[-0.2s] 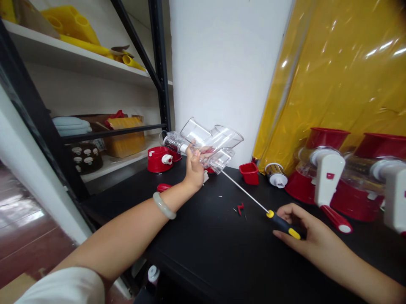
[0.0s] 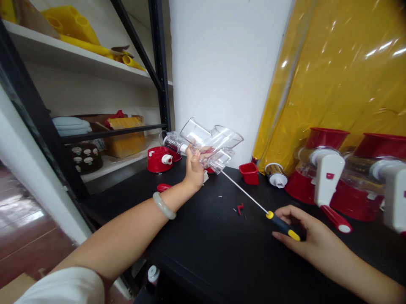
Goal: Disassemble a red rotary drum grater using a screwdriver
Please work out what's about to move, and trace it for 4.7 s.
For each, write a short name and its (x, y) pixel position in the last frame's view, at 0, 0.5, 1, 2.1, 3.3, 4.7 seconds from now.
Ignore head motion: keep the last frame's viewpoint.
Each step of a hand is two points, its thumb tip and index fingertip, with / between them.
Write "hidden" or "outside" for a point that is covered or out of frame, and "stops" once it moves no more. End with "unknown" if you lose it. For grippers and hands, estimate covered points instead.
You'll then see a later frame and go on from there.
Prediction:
clear plastic grater housing: (213, 146) (213, 146) (213, 146) (205, 142) (204, 142) (207, 143)
black and yellow screwdriver: (270, 215) (268, 216) (272, 213) (269, 201) (274, 190) (274, 202)
left hand: (196, 149)/(200, 145) (196, 148)/(200, 143) (196, 149)/(201, 143) (188, 143)/(192, 139) stops
right hand: (273, 231)/(273, 221) (273, 231)/(273, 228) (275, 224)/(275, 211) (289, 209)/(284, 204) (305, 198)/(301, 192) (284, 217)/(279, 205)

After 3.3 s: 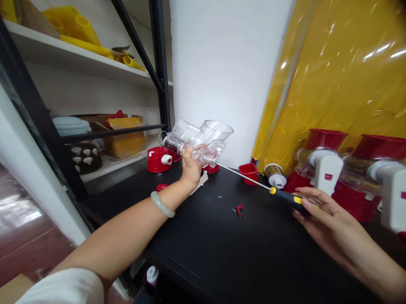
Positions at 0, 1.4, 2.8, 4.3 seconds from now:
black and yellow screwdriver: (273, 191) (273, 203) (269, 205) (270, 200)
right hand: (303, 199)/(300, 193) (283, 218)/(278, 205) (284, 209)/(281, 222) (282, 216)/(276, 203)

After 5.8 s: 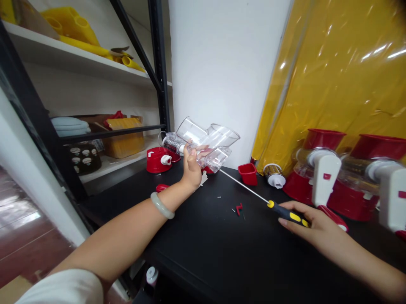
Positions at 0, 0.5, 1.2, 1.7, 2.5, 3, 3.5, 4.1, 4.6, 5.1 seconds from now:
clear plastic grater housing: (209, 144) (215, 149) (232, 161) (209, 150) (212, 151) (218, 152) (216, 153) (214, 153) (214, 151) (209, 147)
black and yellow screwdriver: (270, 203) (273, 206) (275, 206) (277, 201) (274, 202) (271, 202) (271, 197) (274, 191) (275, 190) (272, 188)
left hand: (192, 148)/(194, 142) (206, 150)/(201, 138) (225, 163)/(222, 152) (189, 149)/(206, 145) (194, 149)/(211, 149) (199, 149)/(213, 150) (198, 151)/(212, 151) (197, 153)/(209, 151) (196, 153)/(209, 149) (190, 148)/(204, 145)
right hand: (277, 218)/(275, 213) (292, 225)/(291, 222) (298, 224)/(295, 222) (294, 219)/(294, 217) (291, 219)/(290, 219) (284, 220)/(285, 216) (310, 187)/(291, 206) (309, 192)/(300, 192) (306, 199)/(306, 189) (300, 204)/(306, 189)

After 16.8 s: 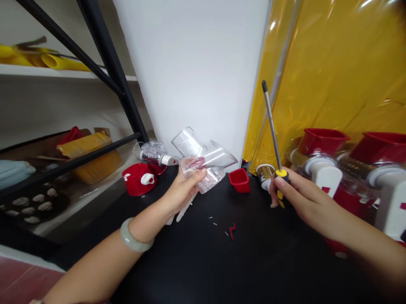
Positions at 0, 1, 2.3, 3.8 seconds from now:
clear plastic grater housing: (204, 160) (192, 163) (197, 169) (241, 118)
black and yellow screwdriver: (280, 171) (261, 232) (260, 230) (241, 196)
left hand: (204, 168)/(196, 160) (180, 168)/(196, 163) (189, 184)/(195, 165) (237, 124)/(231, 118)
right hand: (273, 181)/(274, 196) (264, 245)/(261, 229) (261, 245)/(262, 233) (234, 207)/(235, 189)

